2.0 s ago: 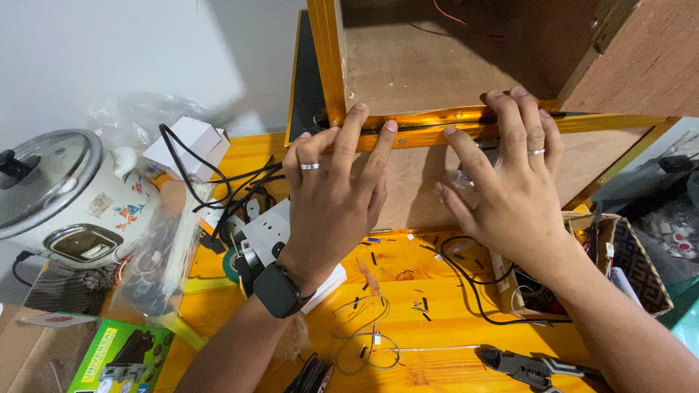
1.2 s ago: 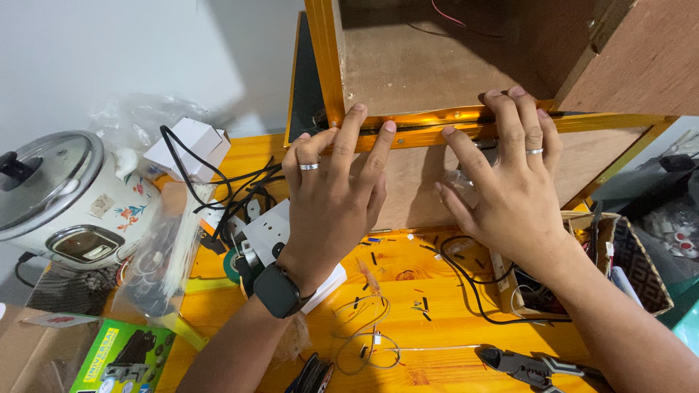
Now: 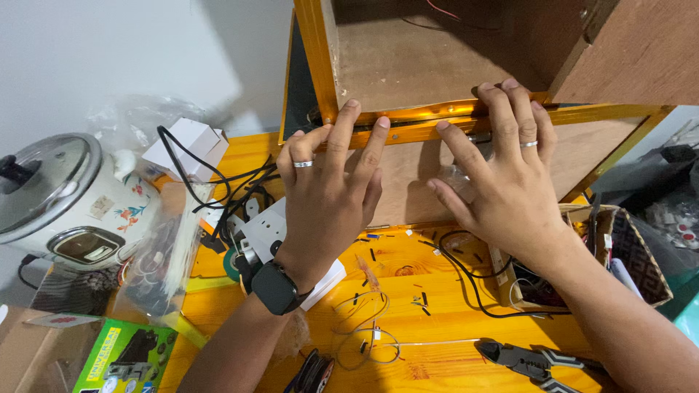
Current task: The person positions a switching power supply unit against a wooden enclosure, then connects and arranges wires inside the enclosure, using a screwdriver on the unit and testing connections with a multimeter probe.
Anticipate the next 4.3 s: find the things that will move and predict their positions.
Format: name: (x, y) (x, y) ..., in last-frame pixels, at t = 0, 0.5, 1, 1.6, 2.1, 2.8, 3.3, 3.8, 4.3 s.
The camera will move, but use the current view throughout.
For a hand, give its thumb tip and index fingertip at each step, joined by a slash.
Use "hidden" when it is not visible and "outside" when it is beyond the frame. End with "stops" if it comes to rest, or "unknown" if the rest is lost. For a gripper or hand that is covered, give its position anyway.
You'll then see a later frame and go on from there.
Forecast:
white multi-outlet socket block: (268, 231) (281, 243) (293, 253) (261, 223) (243, 206) (257, 268) (321, 245) (281, 247) (281, 247)
small white cardboard box: (321, 277) (321, 277) (321, 277) (321, 277) (321, 277) (341, 244) (392, 236) (407, 228) (410, 229)
left hand: (374, 167)/(385, 122) (327, 207)/(336, 187) (275, 269)/(312, 234) (298, 221)/(271, 163) (275, 222)/(240, 169) (274, 265)/(262, 226) (313, 260)/(325, 224) (407, 283)/(402, 171) (405, 278)/(405, 210)
right hand: (433, 183)/(441, 126) (411, 239)/(405, 216) (378, 257)/(370, 232) (344, 270)/(342, 223) (339, 270)/(344, 225) (369, 290)/(369, 221) (425, 275)/(408, 224) (428, 273)/(408, 231) (435, 276)/(435, 234)

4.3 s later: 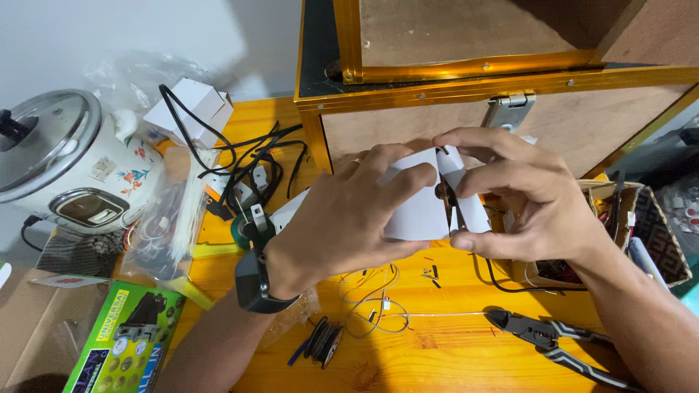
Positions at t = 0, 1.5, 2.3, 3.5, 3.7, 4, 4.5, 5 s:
small white cardboard box: (428, 196) (408, 180) (451, 175) (444, 215) (441, 234) (420, 238) (384, 201) (407, 167)
perforated metal power supply unit: hidden (421, 167) (439, 182) (453, 209) (456, 224) (456, 228) (560, 171) (446, 239)
left hand: (422, 246)/(427, 174) (433, 224)/(386, 161) (435, 221)/(403, 175) (419, 233)/(398, 163) (420, 242)/(404, 181) (411, 235)/(400, 180) (362, 214)/(363, 151) (382, 191)/(357, 149)
right hand: (457, 244)/(460, 199) (480, 212)/(463, 181) (469, 201)/(477, 181) (472, 247)/(443, 198) (470, 267)/(451, 213) (491, 264)/(459, 205) (607, 213)/(556, 125) (486, 245)/(431, 209)

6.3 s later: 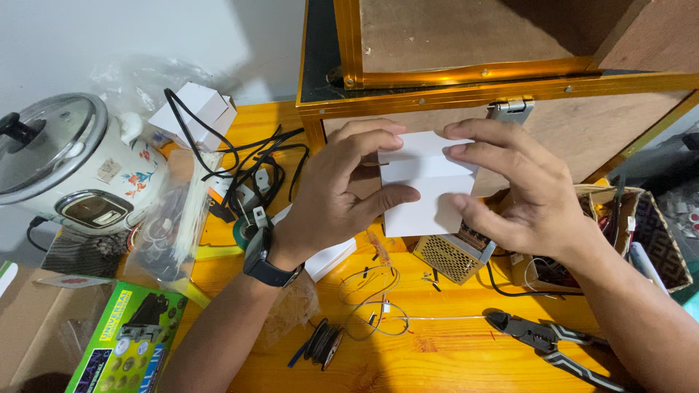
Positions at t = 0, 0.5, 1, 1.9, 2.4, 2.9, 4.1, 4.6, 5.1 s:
small white cardboard box: (424, 183) (437, 182) (444, 182) (325, 148) (226, 93) (164, 63) (184, 96) stops
perforated metal power supply unit: (453, 253) (453, 253) (453, 253) (437, 248) (417, 250) (416, 257) (412, 249) (431, 253) (449, 250)
left hand: (417, 201)/(400, 142) (425, 214)/(429, 182) (432, 218)/(435, 181) (294, 134)/(272, 91) (204, 61)/(187, 42) (165, 33)/(153, 37) (273, 71)/(272, 71) (443, 282)/(433, 222) (425, 274)/(461, 209)
right hand: (455, 197)/(455, 153) (474, 167)/(479, 143) (480, 166)/(481, 152) (449, 242)/(437, 201) (419, 238)/(402, 216) (423, 250)/(403, 223) (467, 231)/(456, 197) (541, 211)/(531, 191) (494, 237)/(490, 193)

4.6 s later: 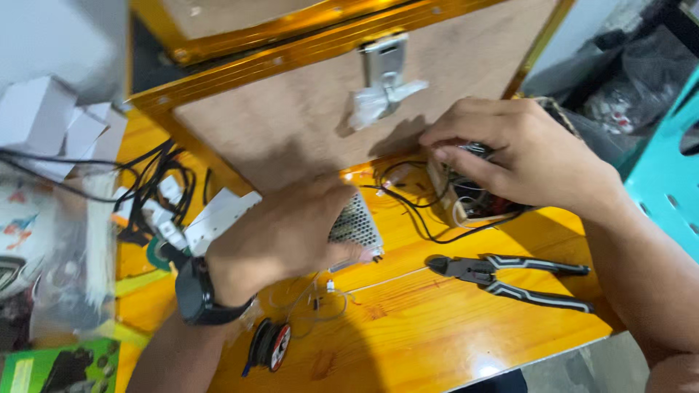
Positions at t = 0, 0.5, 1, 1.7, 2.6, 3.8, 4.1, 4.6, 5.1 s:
perforated metal power supply unit: (354, 229) (376, 220) (366, 218) (358, 214) (362, 212) (358, 216) (351, 213) stops
red-handled screwdriver: hidden hidden hidden hidden (394, 129) (378, 179) (375, 180) (371, 181) (359, 197)
left hand: (368, 259)/(349, 195) (354, 252)/(379, 174) (333, 226)/(387, 192) (337, 239)/(361, 178) (362, 241)/(377, 204) (336, 236)/(371, 226) (344, 237)/(368, 224) stops
right hand: (446, 159)/(431, 139) (405, 198)/(390, 151) (439, 167)/(429, 139) (528, 198)/(510, 199) (395, 141)/(388, 111) (385, 182)/(377, 167) (382, 184)/(371, 166) (374, 194)/(366, 174) (360, 196)/(352, 189)

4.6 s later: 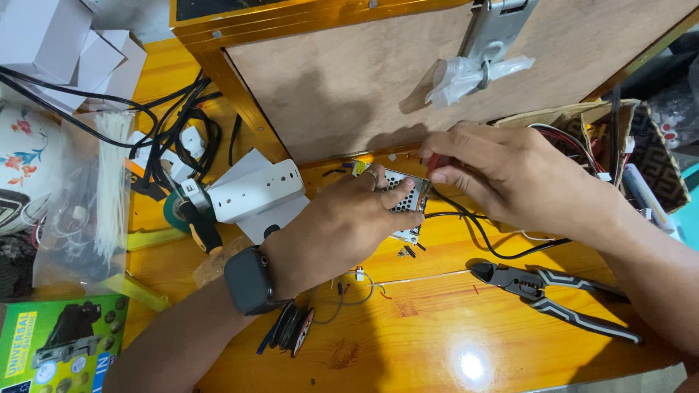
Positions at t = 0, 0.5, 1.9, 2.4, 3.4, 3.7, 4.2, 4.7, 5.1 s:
red-handled screwdriver: (435, 168) (420, 185) (417, 185) (441, 180) (440, 182) (443, 186) (449, 184) (442, 191) (441, 193)
left hand: (389, 228)/(414, 216) (392, 229)/(419, 216) (388, 230)/(420, 220) (393, 249)/(412, 222) (398, 240)/(415, 214) (395, 238)/(413, 215) (392, 238)/(416, 215) (383, 238)/(413, 216) (383, 237)/(414, 217)
right hand: (435, 183)/(430, 158) (421, 183)/(412, 175) (417, 176)/(438, 200) (434, 190)/(439, 160) (450, 186)/(456, 168) (454, 193)/(462, 162) (451, 197)/(464, 170) (440, 205)/(452, 175) (436, 209)/(450, 180)

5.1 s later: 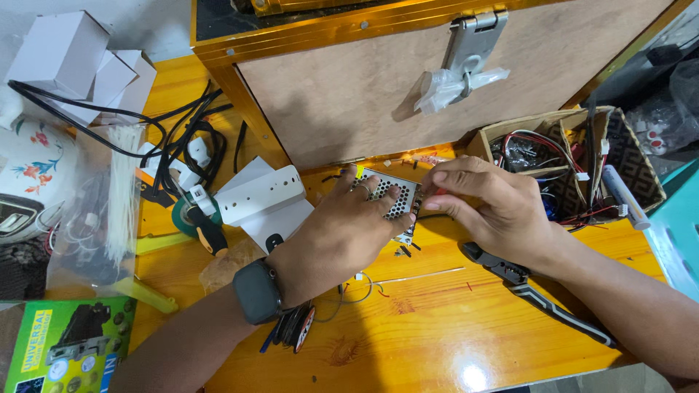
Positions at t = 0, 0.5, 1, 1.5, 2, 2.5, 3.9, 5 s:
left hand: (379, 235)/(408, 216) (417, 212)/(428, 192) (433, 215)/(432, 200) (432, 209)/(437, 196) (441, 206)/(429, 189) (372, 227)/(380, 222) stops
right hand: (429, 208)/(440, 180) (417, 217)/(432, 189) (431, 208)/(442, 186) (430, 216)/(440, 201) (435, 212)/(430, 197) (442, 190)/(453, 180) (436, 192)/(436, 173) (425, 212)/(438, 188)

